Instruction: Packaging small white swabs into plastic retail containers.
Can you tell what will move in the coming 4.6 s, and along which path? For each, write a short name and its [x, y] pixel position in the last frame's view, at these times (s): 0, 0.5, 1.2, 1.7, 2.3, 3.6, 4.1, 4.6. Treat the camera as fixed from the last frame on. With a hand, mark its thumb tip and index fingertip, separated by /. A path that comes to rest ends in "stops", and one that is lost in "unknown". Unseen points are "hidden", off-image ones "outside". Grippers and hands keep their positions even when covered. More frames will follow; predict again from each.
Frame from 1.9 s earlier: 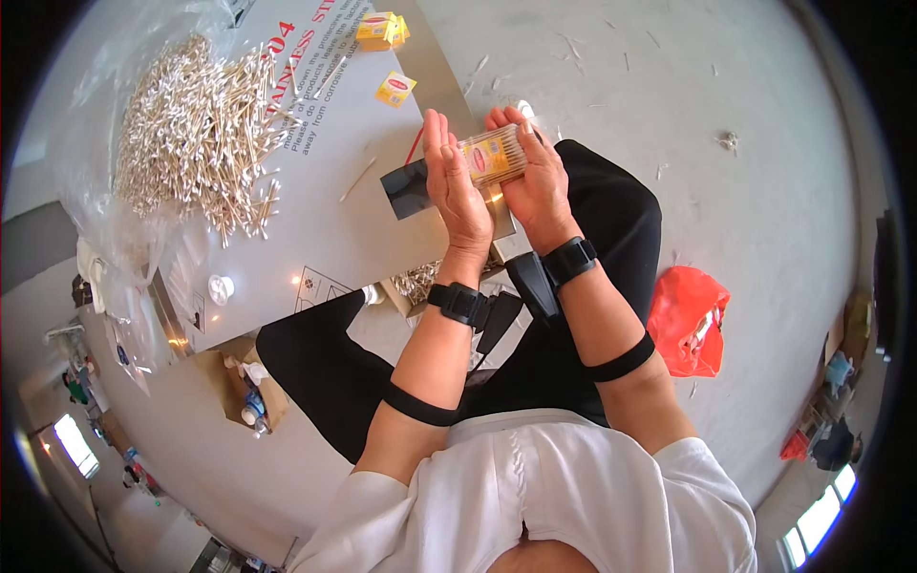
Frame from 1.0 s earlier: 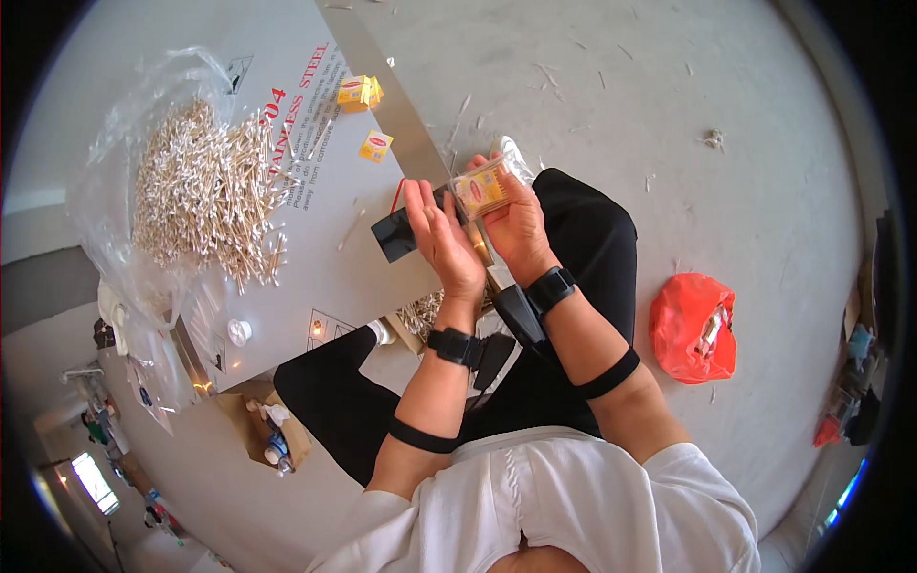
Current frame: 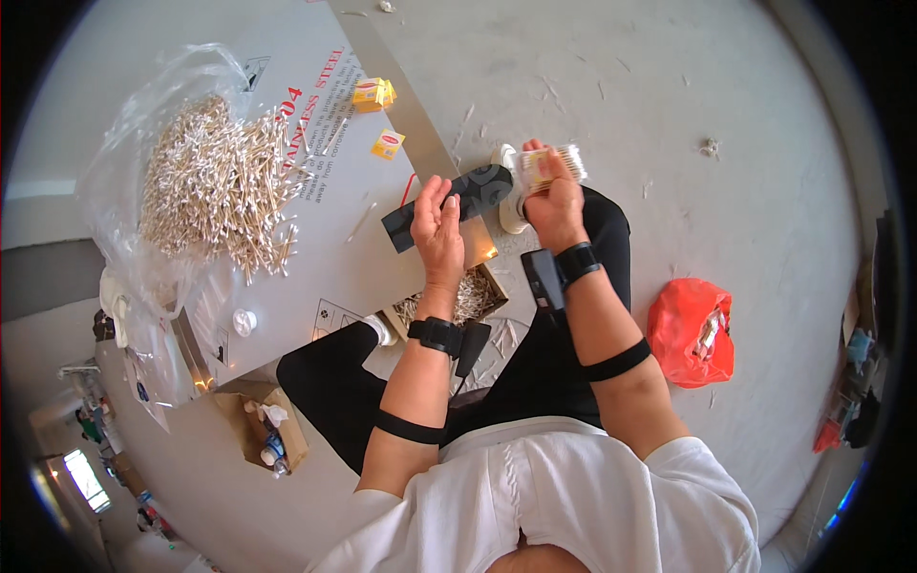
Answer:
clear packet of cotton swabs with yellow label: [552, 166] [463, 245] [406, 268] [409, 270] [406, 270] [395, 264] [388, 274] [379, 323]
left hand: [455, 198]/[439, 176] [439, 271]/[444, 256] [394, 263]/[392, 262] [400, 263]/[400, 262] [400, 266]/[395, 259] [421, 296]/[406, 249] [377, 288]/[372, 285] [357, 319]/[352, 323]
right hand: [551, 148]/[542, 143] [456, 214]/[448, 219] [413, 261]/[410, 254] [410, 258]/[412, 259] [421, 260]/[418, 253] [426, 281]/[424, 276] [413, 269]/[415, 268] [379, 322]/[378, 315]

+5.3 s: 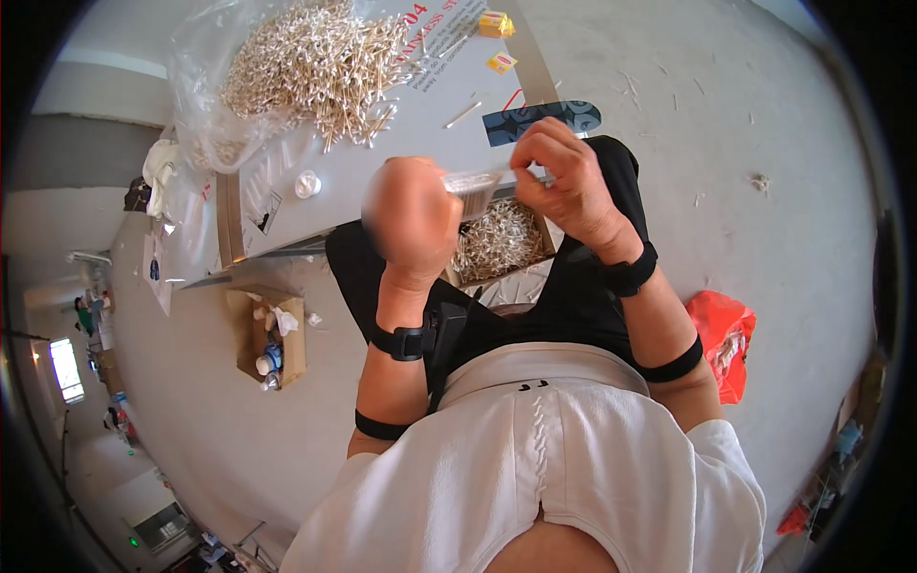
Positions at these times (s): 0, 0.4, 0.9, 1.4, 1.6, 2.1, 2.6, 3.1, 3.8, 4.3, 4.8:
clear packet of cotton swabs with yellow label: [470, 192] [482, 189] [492, 194] [495, 173] [494, 141] [503, 138] [501, 188] [515, 193] [518, 198] stops
left hand: [436, 183]/[432, 175] [445, 180]/[443, 172] [450, 180]/[446, 177] [456, 184]/[449, 182] [461, 181]/[460, 175] [483, 213]/[446, 169] [529, 210]/[515, 173] [536, 218]/[527, 177] [535, 221]/[529, 180] [543, 215]/[540, 181] [547, 215]/[551, 187]
right hand: [525, 175]/[532, 169] [512, 166]/[514, 160] [518, 174]/[526, 172] [548, 165]/[554, 176] [581, 135]/[546, 200] [539, 178]/[537, 187] [518, 193]/[520, 191] [522, 188]/[521, 186] [523, 186]/[521, 184] stops

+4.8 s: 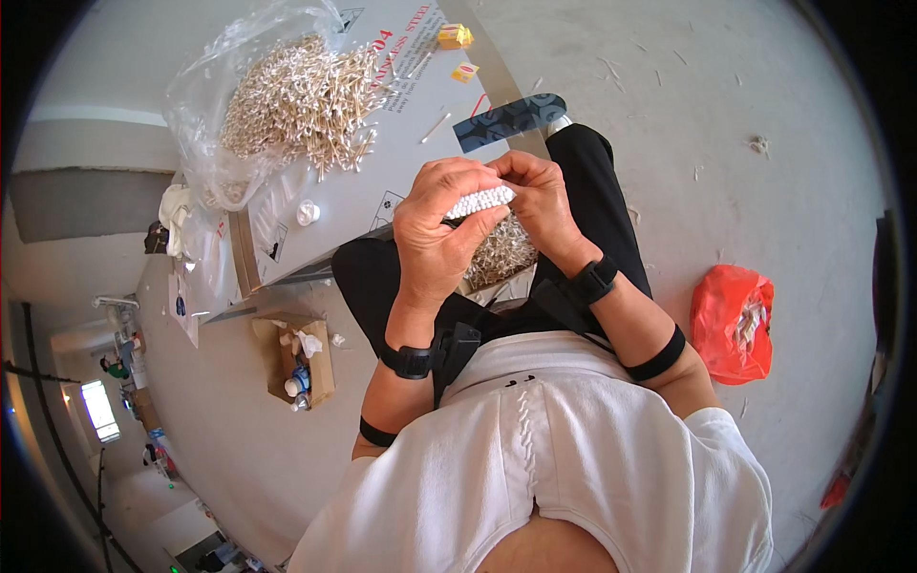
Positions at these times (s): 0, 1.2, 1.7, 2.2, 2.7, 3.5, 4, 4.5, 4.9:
clear packet of cotton swabs with yellow label: [479, 201] [460, 186] [458, 193] [463, 191] [462, 189] [462, 185] [464, 181] [462, 179] [454, 177]
left hand: [500, 208]/[494, 181] [465, 176]/[443, 149] [449, 204]/[462, 175] [464, 202]/[457, 181] [465, 200]/[460, 183] [447, 184]/[442, 183] [463, 174]/[460, 173] [456, 159]/[460, 165] [450, 160]/[453, 166]
right hand: [487, 180]/[485, 181] [490, 199]/[494, 200] [490, 195]/[490, 199] [487, 187]/[485, 164] [487, 178]/[480, 174] [486, 171]/[483, 170] [461, 164]/[468, 178] [460, 154]/[466, 166] [463, 174]/[462, 178]

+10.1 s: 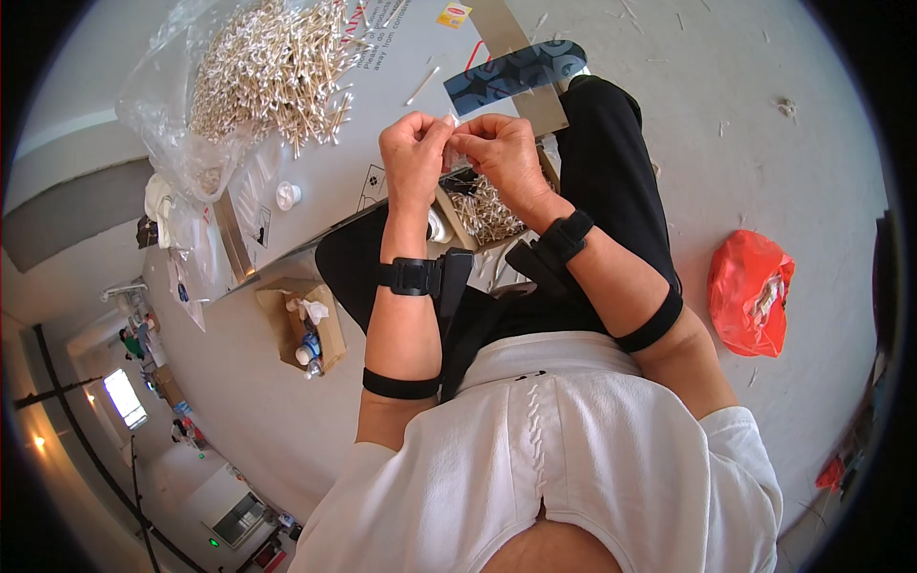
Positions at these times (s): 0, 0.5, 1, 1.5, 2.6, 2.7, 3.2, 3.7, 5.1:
left hand: [452, 118]/[448, 135] [445, 117]/[446, 135] [442, 120]/[448, 132] [452, 121]/[452, 133] [459, 144]/[458, 131] [462, 146]/[457, 130] [468, 147]/[456, 125] [452, 135]/[456, 126] [443, 140]/[448, 133]

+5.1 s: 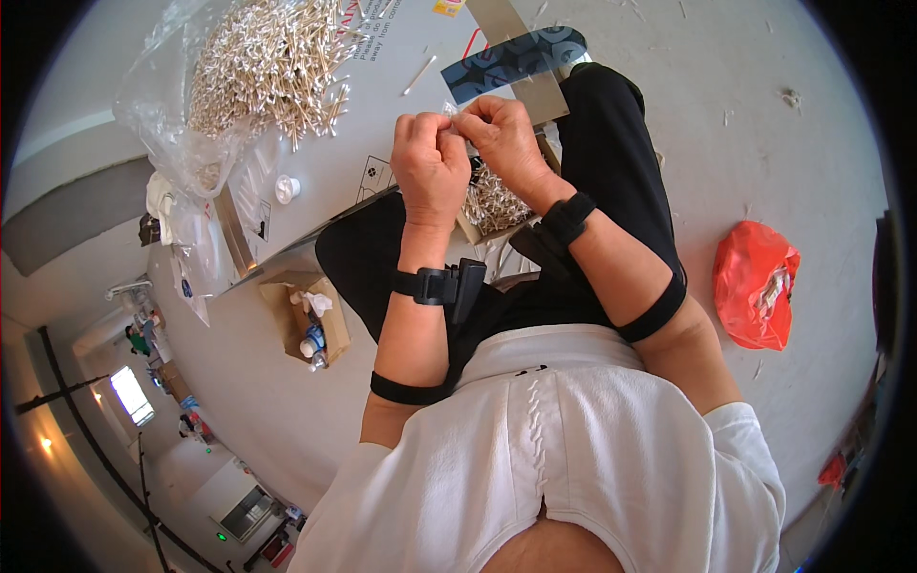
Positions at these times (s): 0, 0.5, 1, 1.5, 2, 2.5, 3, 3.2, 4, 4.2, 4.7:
clear packet of cotton swabs with yellow label: [454, 129] [451, 134] [417, 128] [391, 176] [356, 199] [329, 201] [331, 199] [333, 192] [336, 194] stops
left hand: [441, 130]/[445, 123] [423, 134]/[418, 139] [384, 142]/[386, 144] [387, 160]/[388, 145] [366, 173]/[364, 171] [335, 176]/[333, 175] [340, 176]/[342, 179] stops
right hand: [458, 121]/[461, 128] [487, 132]/[485, 142] [425, 164]/[421, 125] [405, 233]/[393, 170] [380, 261]/[357, 207] [355, 257]/[332, 205] [359, 257]/[338, 202] [359, 257]/[345, 206] [357, 238]/[366, 219] [361, 237]/[364, 218] [368, 239]/[375, 235]

